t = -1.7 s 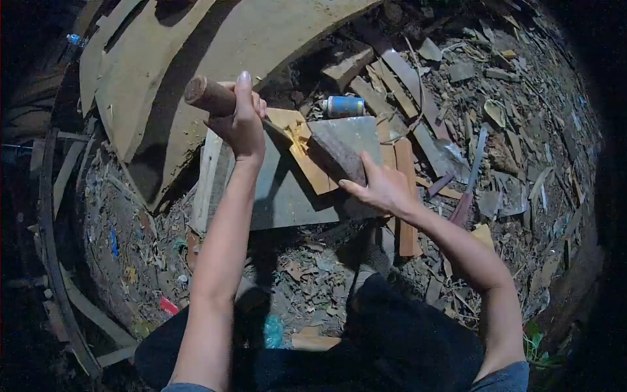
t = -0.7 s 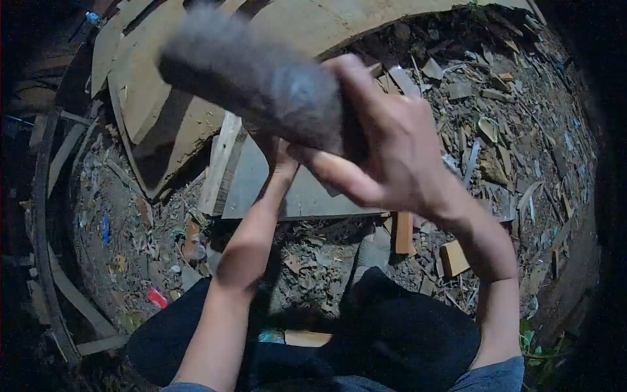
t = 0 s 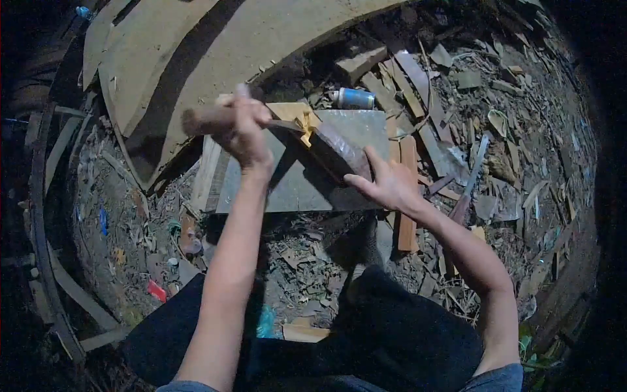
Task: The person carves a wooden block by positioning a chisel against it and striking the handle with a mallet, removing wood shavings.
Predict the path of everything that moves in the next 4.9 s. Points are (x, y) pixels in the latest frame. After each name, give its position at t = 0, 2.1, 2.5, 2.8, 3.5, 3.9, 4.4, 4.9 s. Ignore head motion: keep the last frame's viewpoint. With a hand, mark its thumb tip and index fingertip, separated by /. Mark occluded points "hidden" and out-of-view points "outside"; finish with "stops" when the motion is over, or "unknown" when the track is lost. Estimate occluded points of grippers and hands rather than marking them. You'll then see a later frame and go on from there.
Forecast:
wooden-handled chisel: (240, 121) (249, 132) (253, 116) (224, 113) (268, 95) (262, 120) (244, 126) (228, 132)
dark wooden mallet: (343, 155) (311, 89) (337, 169) (342, 165) (348, 150) (355, 108) (210, 105) (277, 124)
yellow carved wooden block: (302, 129) (319, 159) (306, 130) (308, 127) (326, 139) stops
left hand: (236, 89)/(239, 105) (268, 106)/(264, 115) (261, 82)/(257, 98) (199, 86)/(211, 101) (283, 63)/(276, 77) (280, 87)/(272, 102) (299, 123)/(278, 107) (267, 108)/(260, 105)
right hand: (348, 179)/(367, 154) (320, 146)/(342, 109) (349, 194)/(364, 160) (352, 194)/(363, 160) (356, 170)/(358, 156) (359, 136)/(361, 128) (284, 205)/(304, 112) (310, 173)/(320, 123)

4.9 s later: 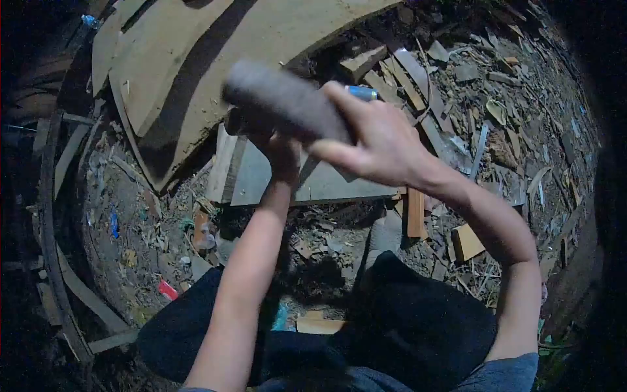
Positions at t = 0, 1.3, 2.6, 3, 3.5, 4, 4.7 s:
wooden-handled chisel: (245, 122) (271, 101) hidden (251, 134) (254, 104) (279, 131) (275, 121)
dark wooden mallet: (292, 108) (364, 145) (293, 121) (363, 114) (363, 151) (365, 135) (289, 159)
yellow carved wooden block: (335, 124) (335, 124) hidden (327, 130) (324, 122) (347, 121) (347, 121)
left hand: (280, 100)/(273, 98) (279, 70)/(278, 86) (313, 125)/(297, 116) (235, 102)/(250, 117) (251, 68)/(256, 91) (289, 97)/(289, 113) (298, 107)/(300, 116)
right hand: (323, 149)/(329, 107) (369, 164)/(380, 146) (349, 194)/(353, 116) (368, 143)/(382, 125) (369, 177)/(385, 150) (370, 150)/(368, 146) (334, 198)/(335, 123)

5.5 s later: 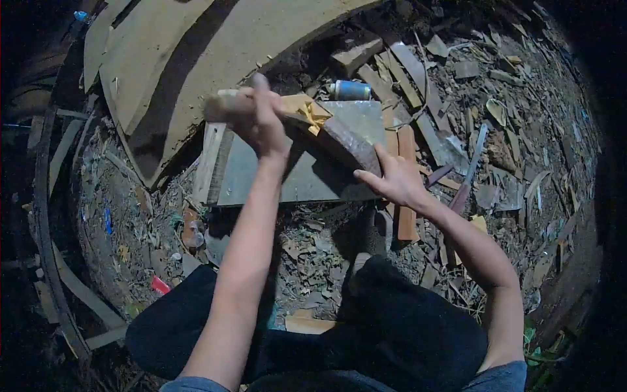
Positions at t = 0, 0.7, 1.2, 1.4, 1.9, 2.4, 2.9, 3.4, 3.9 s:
wooden-handled chisel: (251, 110) (231, 84) (258, 69) (261, 69) (261, 66) (277, 92) (267, 109) (256, 129) (232, 88)
dark wooden mallet: (352, 147) (353, 147) (353, 147) (352, 147) (353, 145) (271, 19) (245, 21) (362, 121) (357, 138)
left hand: (251, 79)/(255, 99) (220, 44)/(229, 71) (268, 35)/(276, 61) (271, 34)/(277, 58) (272, 37)/(274, 60) (310, 64)/(292, 62) (299, 82)/(286, 70) (262, 96)/(262, 110) (228, 49)/(226, 71)
right hand: (359, 175)/(379, 150) (360, 176)/(378, 148) (359, 175)/(375, 145) (359, 175)/(375, 147) (360, 171)/(374, 148) (316, 74)/(339, 20) (310, 110)/(332, 33) (363, 139)/(377, 129) (363, 164)/(381, 144)

